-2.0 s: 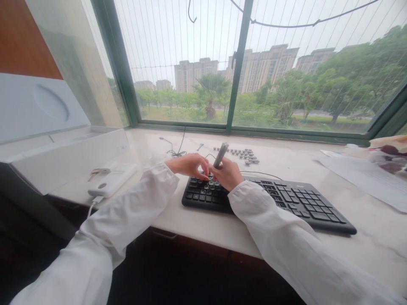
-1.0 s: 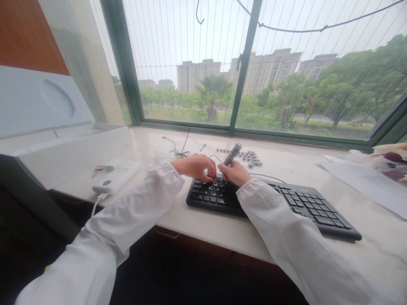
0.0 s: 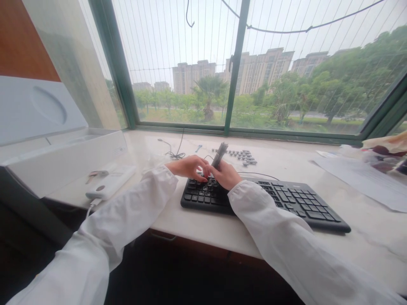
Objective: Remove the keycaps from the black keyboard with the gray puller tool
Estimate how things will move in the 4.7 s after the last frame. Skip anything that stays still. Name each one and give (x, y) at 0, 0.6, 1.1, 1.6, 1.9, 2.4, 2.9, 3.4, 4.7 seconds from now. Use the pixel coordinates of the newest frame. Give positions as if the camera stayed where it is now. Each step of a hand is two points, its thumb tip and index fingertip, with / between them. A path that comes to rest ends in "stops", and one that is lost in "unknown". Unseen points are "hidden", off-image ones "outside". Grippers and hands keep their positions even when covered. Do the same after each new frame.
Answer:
gray keycap puller tool: (219, 157) (207, 156) (203, 159) (201, 164) (202, 164) (203, 162) (205, 162) (226, 144) (225, 150)
small black keycap: hidden hidden hidden hidden hidden hidden hidden (207, 178) (202, 159)
left hand: (205, 181)/(207, 180) (205, 182)/(209, 176) (204, 179)/(207, 174) (204, 176)/(201, 174) (204, 176)/(202, 175) (203, 178)/(203, 174) (203, 180)/(204, 175) (206, 181)/(206, 179) (202, 160)/(202, 157)
right hand: (208, 167)/(210, 169) (202, 166)/(203, 168) (199, 168)/(201, 166) (198, 171)/(198, 165) (198, 171)/(199, 166) (199, 169)/(202, 168) (200, 169)/(202, 168) (213, 152)/(214, 155) (221, 157)/(223, 162)

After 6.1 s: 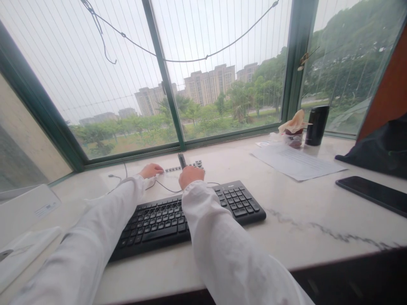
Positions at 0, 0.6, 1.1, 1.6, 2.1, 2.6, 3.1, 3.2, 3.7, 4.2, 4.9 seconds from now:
gray keycap puller tool: (182, 162) (182, 162) (182, 163) (179, 161) (170, 162) (158, 171) (153, 181) stops
left hand: (164, 172)/(163, 171) (163, 172)/(163, 170) (156, 172)/(147, 173) (152, 169)/(146, 172) (143, 192)/(143, 193) (137, 219)/(142, 210) stops
right hand: (183, 175)/(185, 176) (183, 176)/(185, 176) (183, 176)/(185, 177) (181, 174)/(183, 176) (166, 167)/(174, 171) (148, 176)/(158, 191) (141, 191)/(149, 196) (141, 191)/(151, 195) (140, 196)/(153, 200) (141, 194)/(153, 202) (141, 192)/(150, 202)

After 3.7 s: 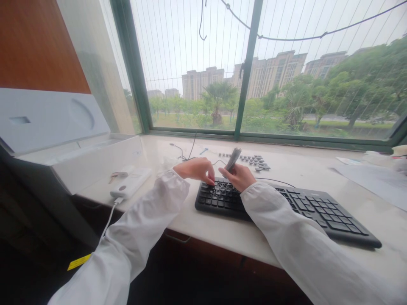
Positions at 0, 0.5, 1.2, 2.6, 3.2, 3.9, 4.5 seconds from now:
gray keycap puller tool: (232, 161) (232, 161) (232, 161) (221, 160) (218, 160) (227, 160) (228, 161)
right hand: (220, 169)/(226, 176) (220, 168)/(227, 178) (220, 166)/(225, 177) (212, 168)/(216, 173) (211, 168)/(213, 174) (219, 170)/(223, 178) (217, 171)/(221, 176)

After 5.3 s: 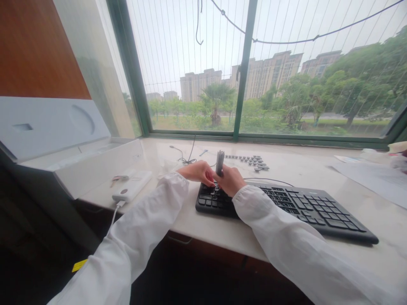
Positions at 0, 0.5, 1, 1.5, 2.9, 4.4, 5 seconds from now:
gray keycap puller tool: (220, 164) (228, 163) (223, 161) (213, 163) (207, 170) (216, 163) (221, 160)
left hand: (213, 187)/(214, 184) (213, 187)/(212, 184) (213, 186)/(212, 184) (212, 186)/(209, 181) (208, 183)/(206, 179) (213, 186)/(214, 182) (213, 187)/(214, 184)
right hand: (214, 173)/(216, 176) (218, 172)/(219, 174) (214, 171)/(215, 173) (210, 171)/(212, 170) (206, 175)/(210, 171) (212, 171)/(213, 170) (216, 169)/(216, 172)

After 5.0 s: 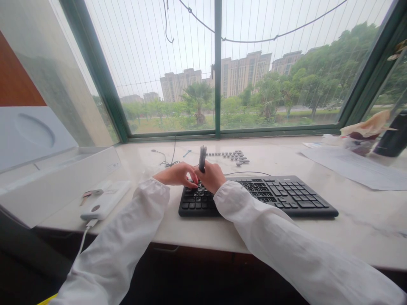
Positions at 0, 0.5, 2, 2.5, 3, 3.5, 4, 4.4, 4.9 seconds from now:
gray keycap puller tool: (202, 159) (208, 160) (197, 163) (198, 161) (196, 163) (193, 167) (191, 170) stops
right hand: (198, 169)/(199, 172) (202, 170)/(204, 177) (191, 172)/(194, 170) (193, 171)/(195, 171) (192, 172)/(193, 170) (190, 175)/(192, 167) stops

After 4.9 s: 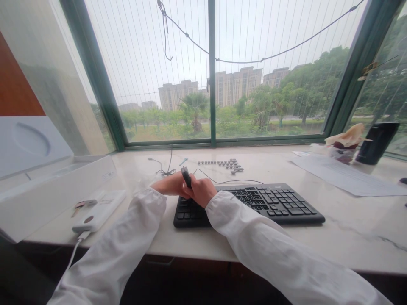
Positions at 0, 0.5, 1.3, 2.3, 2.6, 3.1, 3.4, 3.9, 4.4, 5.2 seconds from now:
gray keycap puller tool: (187, 178) (193, 173) (186, 180) (194, 172) (188, 175) (192, 174) (196, 172) (193, 173) (190, 176) (194, 172)

